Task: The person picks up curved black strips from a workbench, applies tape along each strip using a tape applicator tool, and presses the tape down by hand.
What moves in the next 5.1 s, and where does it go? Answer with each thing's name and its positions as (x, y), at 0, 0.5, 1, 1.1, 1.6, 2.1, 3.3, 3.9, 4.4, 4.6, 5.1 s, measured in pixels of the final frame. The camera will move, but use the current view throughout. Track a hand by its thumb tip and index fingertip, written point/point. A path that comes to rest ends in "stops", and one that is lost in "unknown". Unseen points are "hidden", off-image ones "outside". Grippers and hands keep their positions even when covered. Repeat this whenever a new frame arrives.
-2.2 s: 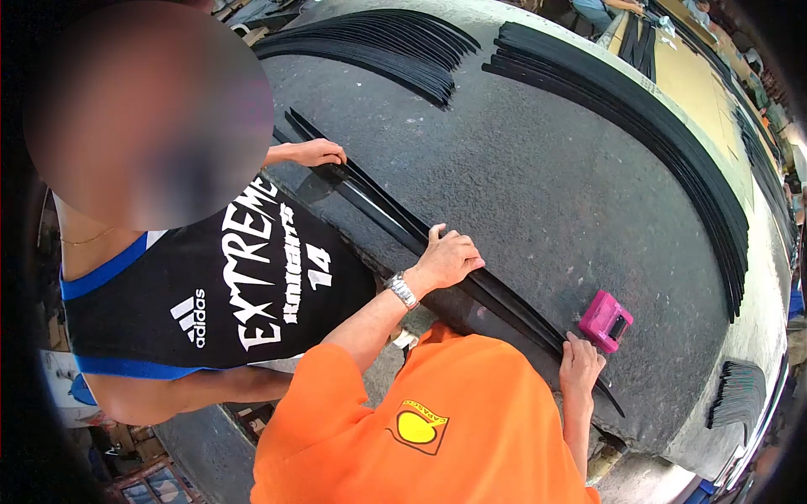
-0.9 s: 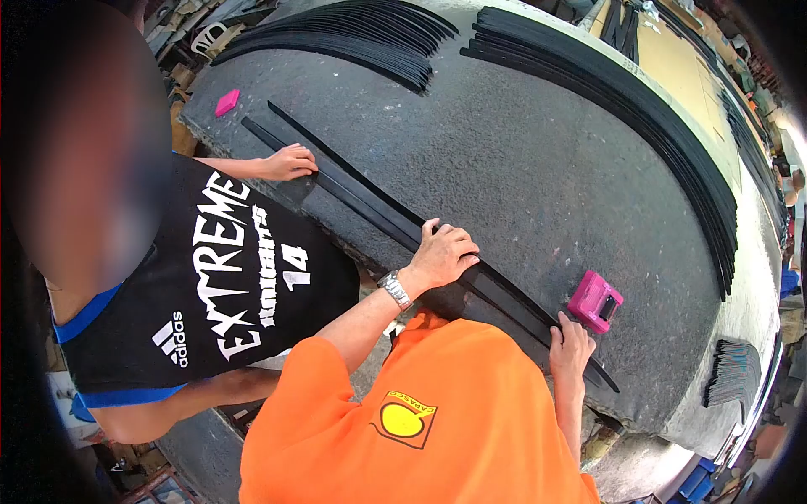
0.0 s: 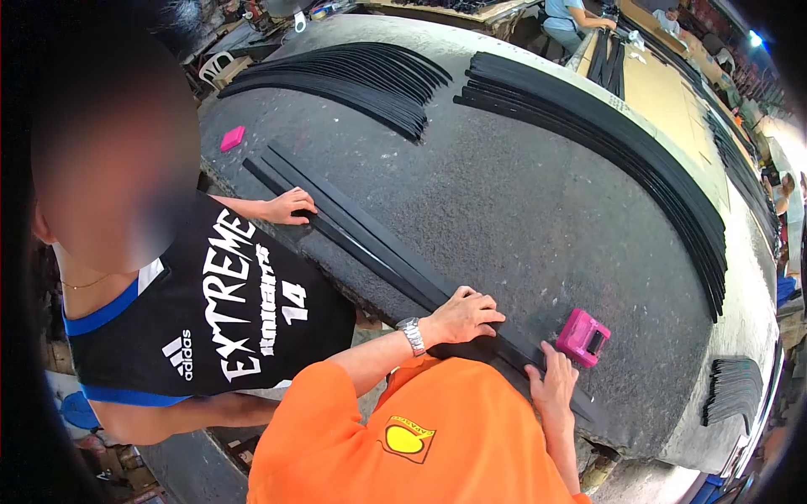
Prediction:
long black strip: (422, 267) (416, 269) (429, 264) (430, 263) (515, 301) (793, 334) (783, 328) (692, 229) (500, 294) (500, 313) (511, 285)
left hand: (490, 333)/(498, 319) (474, 308)/(465, 304) (479, 318)/(470, 306) (475, 319)/(470, 304) (444, 255)/(440, 243) (709, 260)/(704, 236) (756, 298)/(745, 252) (499, 122)/(497, 107) (375, 186)/(369, 184) (380, 188)/(386, 177) (517, 297)/(543, 298)
right hand: (534, 369)/(545, 347) (563, 387)/(567, 374) (568, 385)/(571, 377) (576, 390)/(579, 384) (656, 471)/(663, 463) (662, 460)/(669, 457) (628, 339)/(632, 328) (685, 432)/(691, 425) (625, 422)/(628, 415) (582, 388)/(584, 383) (556, 324)/(561, 321)

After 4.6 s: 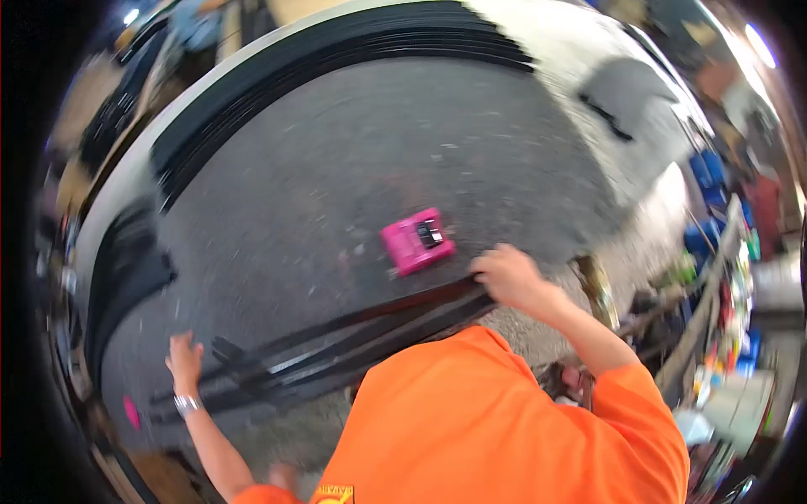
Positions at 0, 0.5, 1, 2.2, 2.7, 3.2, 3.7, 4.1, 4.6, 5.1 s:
long black strip: (347, 321) (316, 309) (315, 303) (390, 273) (468, 219) (524, 212) (609, 223) (642, 224) (659, 226) (608, 191)
left hand: (202, 347)/(196, 334) (338, 301)/(351, 277) (341, 284)/(359, 260) (422, 245)/(426, 229) (426, 240)/(422, 230) (433, 237)/(425, 230) (430, 237)/(425, 231) (465, 222)/(459, 221) (531, 196)/(526, 196) (483, 199)/(473, 195)
right hand: (480, 278)/(477, 271) (389, 276)/(387, 272) (397, 261)/(396, 259) (504, 220)/(504, 220) (597, 198)/(599, 196) (658, 212)/(659, 210) (704, 243)/(704, 242) (731, 266)/(732, 264) (768, 302)/(769, 300) (796, 278)/(797, 276)

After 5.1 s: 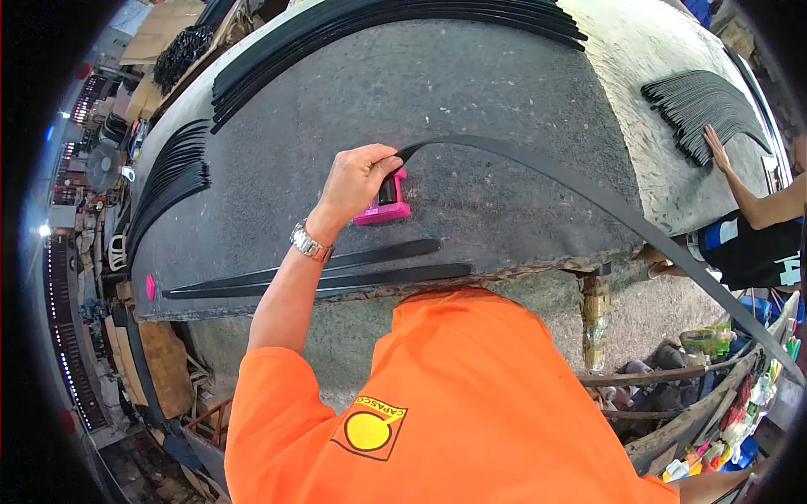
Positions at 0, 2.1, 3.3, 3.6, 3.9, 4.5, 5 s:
long black strip: (593, 192) (240, 227) (393, 189) (451, 183) (531, 187) (621, 233) (635, 234)
left hand: (398, 161)/(395, 156) (112, 346)/(113, 352) (216, 260)/(213, 263) (245, 246)/(243, 246) (290, 221)/(288, 221) (413, 192)/(406, 193) (438, 148)/(434, 150)

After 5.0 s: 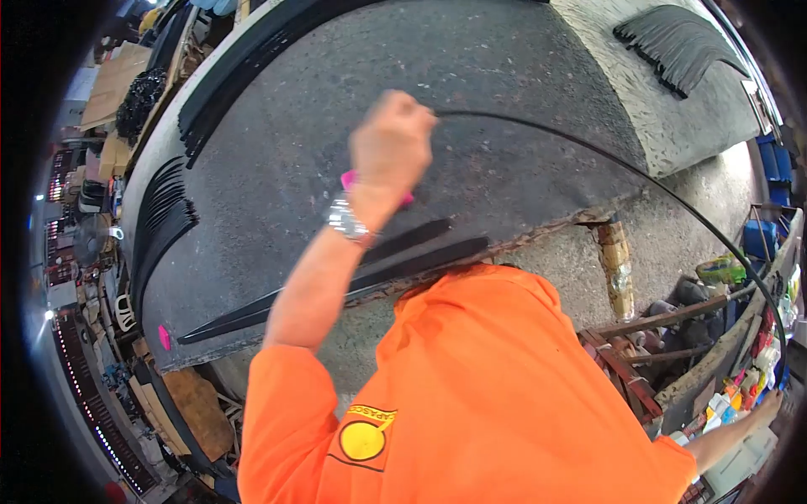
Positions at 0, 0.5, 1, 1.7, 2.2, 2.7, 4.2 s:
long black strip: (643, 175) (441, 121) (351, 120) (362, 128) (362, 128) (362, 128) (404, 135)
left hand: (431, 122)/(427, 125) (166, 188)/(165, 181) (224, 279)/(230, 270) (289, 227)/(270, 217) (287, 229)/(270, 219) (328, 136)/(325, 107) (339, 141)/(341, 134)
right hand: (779, 386)/(784, 382) (766, 181)/(766, 171) (586, 116)/(583, 112) (535, 165)/(555, 146) (536, 166)/(555, 145) (510, 151)/(521, 127) (552, 106)/(569, 94)

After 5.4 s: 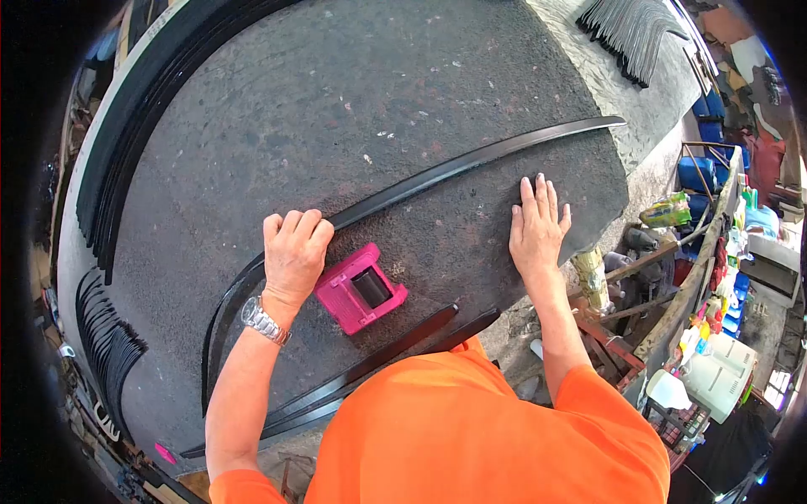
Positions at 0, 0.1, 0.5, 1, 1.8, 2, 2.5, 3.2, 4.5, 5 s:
long black strip: (366, 208) (366, 208) (370, 204) (375, 201) (342, 204) stops
right hand: (518, 209)/(527, 180) (516, 211)/(526, 180) (515, 210)/(526, 180) (514, 210)/(525, 181) (419, 315)/(388, 305) (417, 314)/(388, 301) (413, 246)/(404, 212) (405, 237)/(400, 199) (384, 244)/(371, 212) (401, 239)/(396, 201)

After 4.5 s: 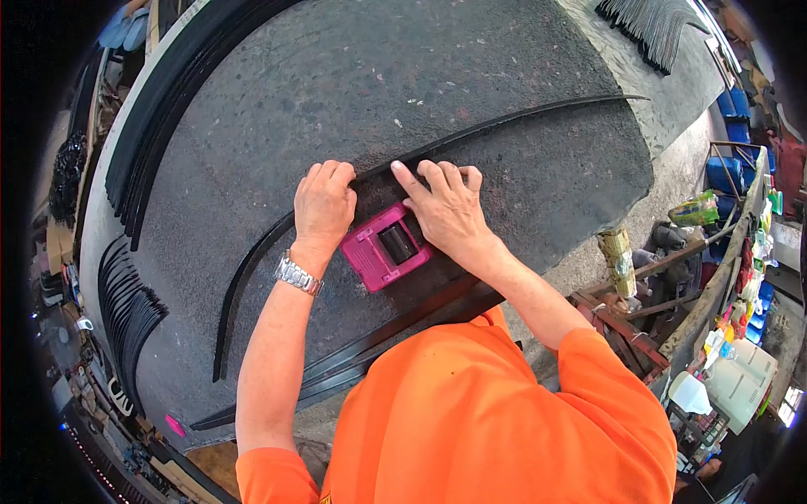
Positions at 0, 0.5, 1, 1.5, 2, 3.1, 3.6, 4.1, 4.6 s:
long black strip: (372, 173) (376, 170) (376, 171) (370, 173) (380, 169) (377, 169) (379, 169) (387, 167) (398, 163)
right hand: (411, 202)/(400, 166) (428, 198)/(424, 156) (437, 194)/(431, 157) (431, 258)/(400, 247) (462, 187)/(466, 144) (424, 200)/(421, 158) (431, 195)/(429, 154) (477, 174)/(488, 131) (497, 164)/(516, 124)

